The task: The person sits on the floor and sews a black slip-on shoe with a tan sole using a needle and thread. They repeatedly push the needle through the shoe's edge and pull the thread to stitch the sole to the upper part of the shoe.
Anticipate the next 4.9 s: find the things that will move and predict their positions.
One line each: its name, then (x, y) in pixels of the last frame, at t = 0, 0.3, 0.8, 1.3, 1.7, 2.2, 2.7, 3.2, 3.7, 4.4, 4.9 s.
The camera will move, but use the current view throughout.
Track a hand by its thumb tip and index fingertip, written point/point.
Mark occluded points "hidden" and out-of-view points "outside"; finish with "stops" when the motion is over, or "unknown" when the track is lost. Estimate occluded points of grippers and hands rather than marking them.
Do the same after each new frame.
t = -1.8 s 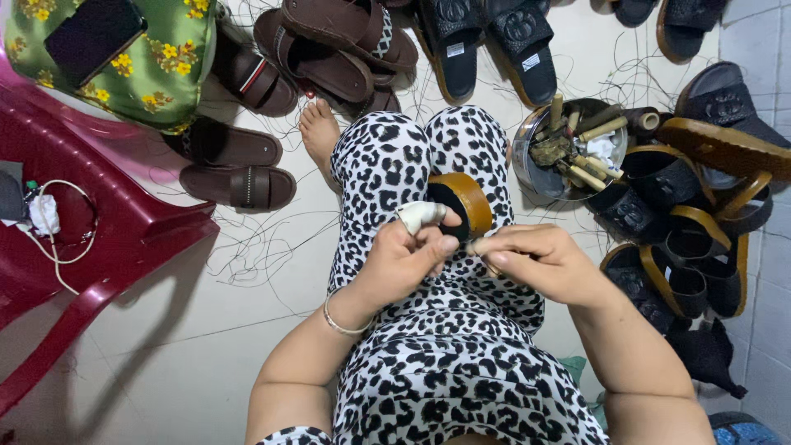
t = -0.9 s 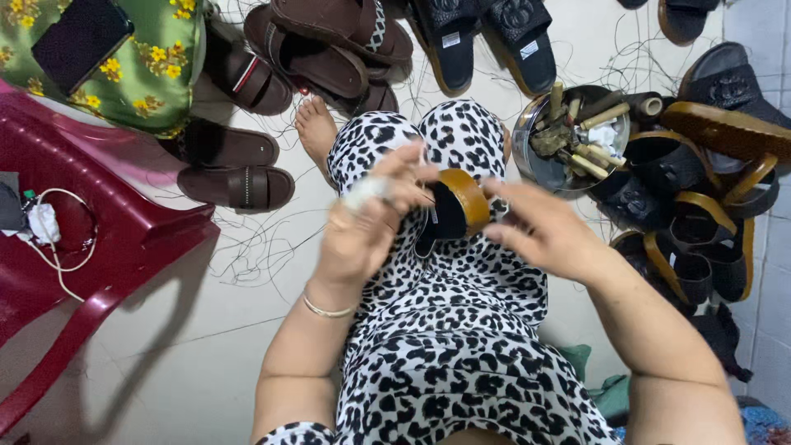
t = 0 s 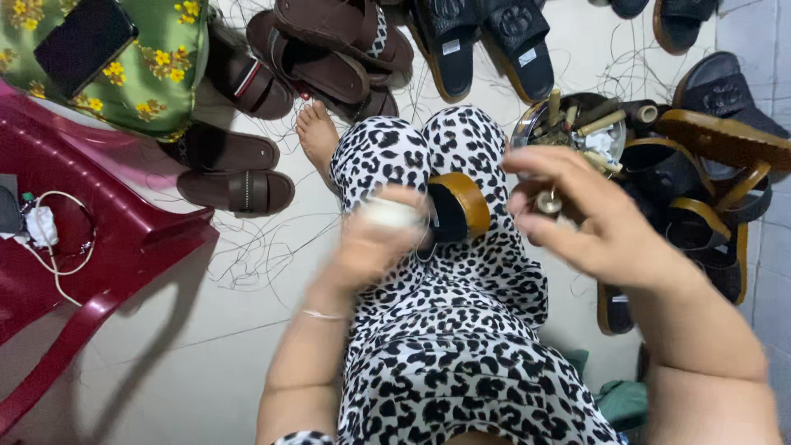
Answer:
black slip-on shoe with tan sole: (455, 209) (455, 209) (465, 200) (466, 194) (465, 199) (463, 204) (480, 204) (468, 205) (455, 200) stops
wooden-handled sewing awl needle: (549, 204) (508, 220) (507, 218) (498, 204) (493, 210) (495, 213) (486, 218) (477, 223) (468, 229) (497, 222) (517, 217)
thin black sewing thread: (317, 210) (299, 211) hidden hidden hidden hidden hidden (530, 215) (450, 229) (380, 186) (520, 176)
left hand: (409, 232)/(417, 213) (237, 190)/(225, 201) (478, 238)/(451, 167) (480, 230)/(452, 163) (482, 233)/(459, 184) (461, 223)/(463, 206) (476, 225)/(473, 215) (458, 215)/(443, 220) (435, 222)/(451, 222) (313, 184)/(353, 176) (292, 150)/(324, 159)
right hand: (517, 219)/(502, 168) (527, 241)/(495, 205) (536, 229)/(497, 205) (503, 211)/(502, 195) (492, 217)/(498, 199) (498, 220)/(498, 202) (558, 231)/(511, 203) (532, 224)/(537, 251) (463, 237)/(453, 221) (497, 238)/(490, 231) (536, 145)/(530, 184)

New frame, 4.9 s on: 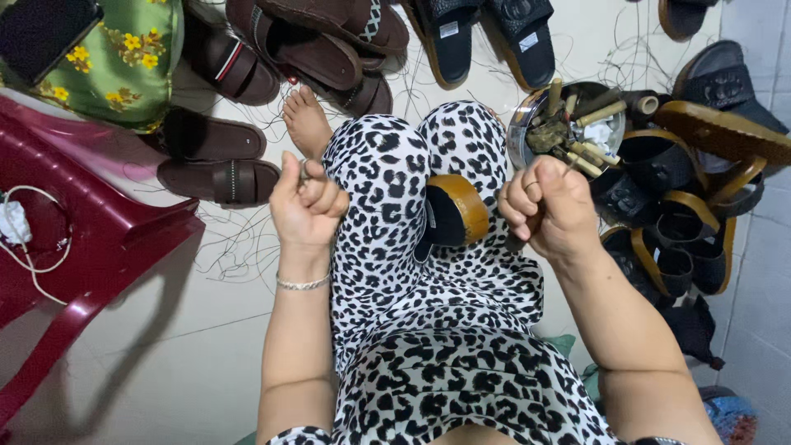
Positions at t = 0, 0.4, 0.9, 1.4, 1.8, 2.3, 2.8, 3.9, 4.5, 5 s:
black slip-on shoe with tan sole: (452, 213) (452, 213) (452, 213) (469, 209) (460, 212) (465, 214) (478, 214) (458, 219) stops
wooden-handled sewing awl needle: (522, 232) (584, 213) (500, 224) (503, 222) (487, 222) (499, 221) (596, 227) hidden (554, 219) (527, 211)
thin black sewing thread: (525, 189) hidden hidden hidden hidden (476, 226) (538, 224) (433, 249) (295, 194) (549, 160)
left hand: (282, 155)/(317, 167) (435, 242)/(445, 227) (313, 179)/(304, 168) (488, 247)/(456, 183) (485, 248)/(453, 185) (464, 240)/(471, 232) (461, 212)/(470, 193) (432, 260)/(430, 271) (253, 171)/(296, 174) (369, 180)/(393, 172)
right hand: (544, 157)/(535, 198) (524, 224)/(524, 182) (530, 240)/(492, 211) (560, 234)/(498, 202) (490, 226)/(499, 215) (503, 230)/(506, 211) (598, 243)/(557, 194) unknown

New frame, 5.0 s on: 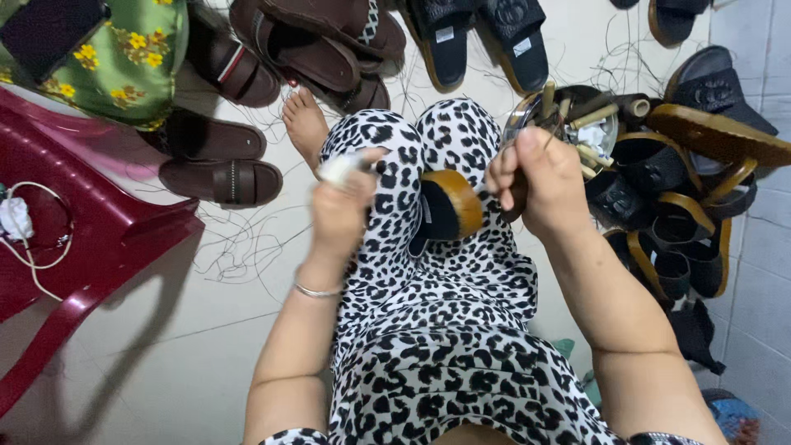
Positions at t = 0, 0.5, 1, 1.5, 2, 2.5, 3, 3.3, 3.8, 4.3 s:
black slip-on shoe with tan sole: (447, 206) (447, 215) (452, 208) (461, 217) (469, 212) (468, 201) (461, 210) (457, 212) (457, 212) (462, 218)
wooden-handled sewing awl needle: (514, 198) (524, 232) (533, 260) (533, 252) (548, 248) (538, 238) (501, 242) (541, 252) (616, 270) (516, 249)
thin black sewing thread: (534, 148) (397, 196) (305, 228) hidden hidden hidden hidden hidden (531, 264) hidden
left hand: (362, 169)/(385, 163) (297, 216)/(326, 235) (248, 221)/(261, 233) (468, 267)/(434, 199) (488, 259)/(462, 195) (492, 257)/(466, 190) (482, 257)/(450, 213) (483, 286)/(482, 264) (430, 256)/(429, 263) (481, 271)/(454, 205)
right hand: (519, 132)/(503, 170) (459, 220)/(455, 177) (492, 248)/(516, 203) (534, 267)/(497, 241) (550, 261)/(506, 241) (570, 257)/(508, 230) (504, 246)/(514, 235) (511, 244)/(509, 240) (622, 303)/(550, 243) (526, 262)/(500, 244)

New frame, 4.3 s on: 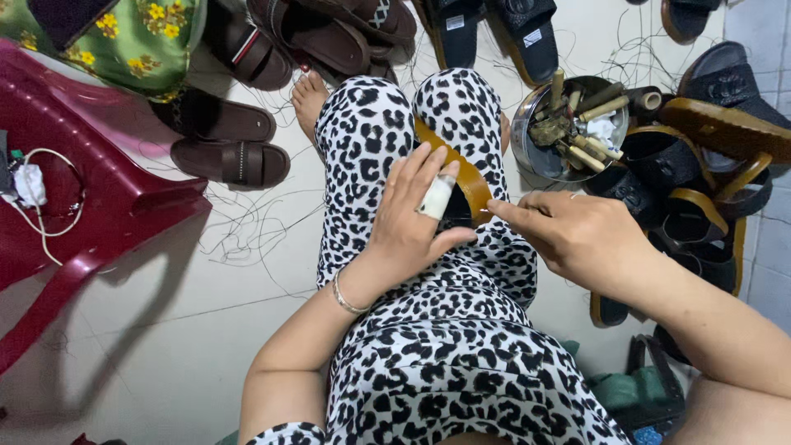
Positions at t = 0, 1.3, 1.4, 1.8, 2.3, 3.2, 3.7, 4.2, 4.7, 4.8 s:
black slip-on shoe with tan sole: (460, 180) (448, 164) (448, 164) (457, 172) (453, 175) (452, 175) (443, 173) (445, 166) stops
wooden-handled sewing awl needle: (513, 213) (495, 205) (498, 209) hidden hidden hidden hidden (554, 238) (504, 217) (504, 218)
left hand: (476, 236)/(451, 165) (466, 247)/(473, 225) (450, 230)/(462, 220) (463, 212)/(469, 200) (448, 195)/(442, 208) (408, 230)/(430, 225) (259, 148)/(290, 148) (477, 228)/(477, 201) (293, 175)/(287, 151) (365, 180)/(349, 144)
right hand: (523, 227)/(496, 207) (499, 214)/(495, 194) (499, 217)/(493, 191) (582, 243)/(536, 201) (513, 220)/(525, 261) (600, 151)/(611, 122) (529, 220)/(502, 254) (505, 235)/(491, 214) (538, 231)/(496, 202) (536, 231)/(496, 204)

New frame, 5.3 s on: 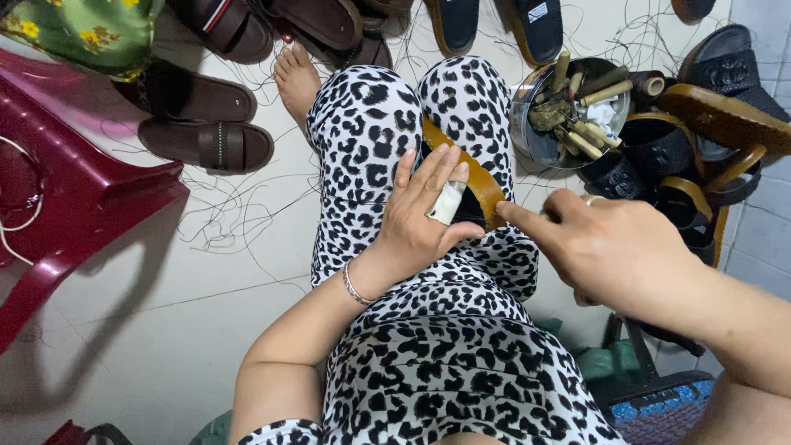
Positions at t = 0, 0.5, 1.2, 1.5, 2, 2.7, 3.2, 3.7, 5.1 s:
wooden-handled sewing awl needle: (539, 218) (489, 216) hidden hidden hidden hidden (557, 208) hidden (498, 209)
thin black sewing thread: hidden hidden (522, 228) (512, 223) (431, 218) (296, 209) (581, 157) (281, 184) hidden
left hand: (488, 235)/(464, 164) (463, 226)/(448, 214) (471, 225)/(476, 202) (468, 222)/(464, 176) (443, 252)/(458, 223) (238, 190)/(280, 171) (305, 148)/(348, 150) (232, 166)/(234, 184) (478, 230)/(455, 198)
right hand: (589, 262)/(510, 206) (503, 220)/(524, 216) (630, 263)/(547, 216) (535, 231)/(525, 237) (491, 226)/(488, 221) (504, 247)/(500, 242) (566, 150)/(549, 195) (568, 215)/(546, 152) (505, 221)/(505, 201)

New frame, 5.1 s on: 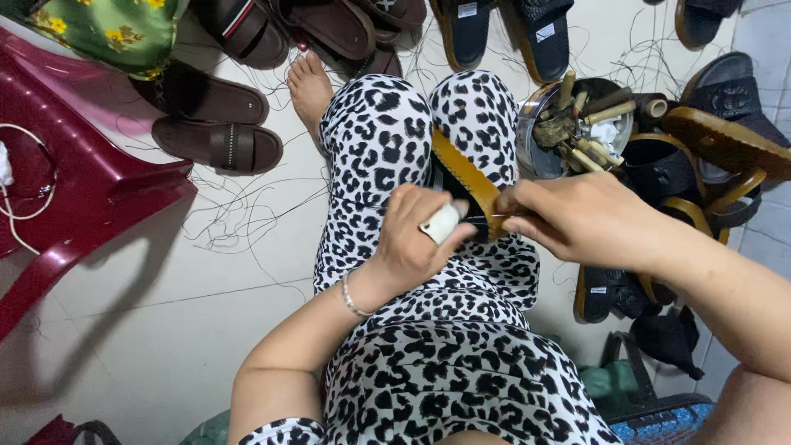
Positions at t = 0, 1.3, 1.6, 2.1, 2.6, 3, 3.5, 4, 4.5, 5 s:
black slip-on shoe with tan sole: (465, 185) (469, 186) (469, 186) (469, 186) (469, 186) (460, 174) (459, 151) (459, 151) (457, 146) (455, 141)
wooden-handled sewing awl needle: (501, 216) (505, 242) (513, 234) (527, 222) (541, 209) hidden hidden hidden (523, 244) (545, 246)
thin black sewing thread: hidden (466, 226) (426, 215) (352, 193) (564, 154) hidden hidden hidden hidden hidden
left hand: (481, 236)/(459, 203) (453, 232)/(468, 208) (426, 228)/(439, 224) (290, 200)/(335, 184) (335, 159)/(372, 159) (331, 191)/(356, 210) (281, 212)/(310, 234) (383, 206)/(344, 160) (491, 255)/(474, 185) (495, 254)/(479, 187)
right hand: (507, 228)/(508, 209) (509, 249)/(479, 236) (640, 114)/(635, 118) (510, 224)/(496, 213) (542, 150)/(523, 190) (453, 224)/(457, 174) (490, 225)/(502, 200) (541, 248)/(527, 202) (535, 261)/(506, 231) (549, 264)/(509, 231)

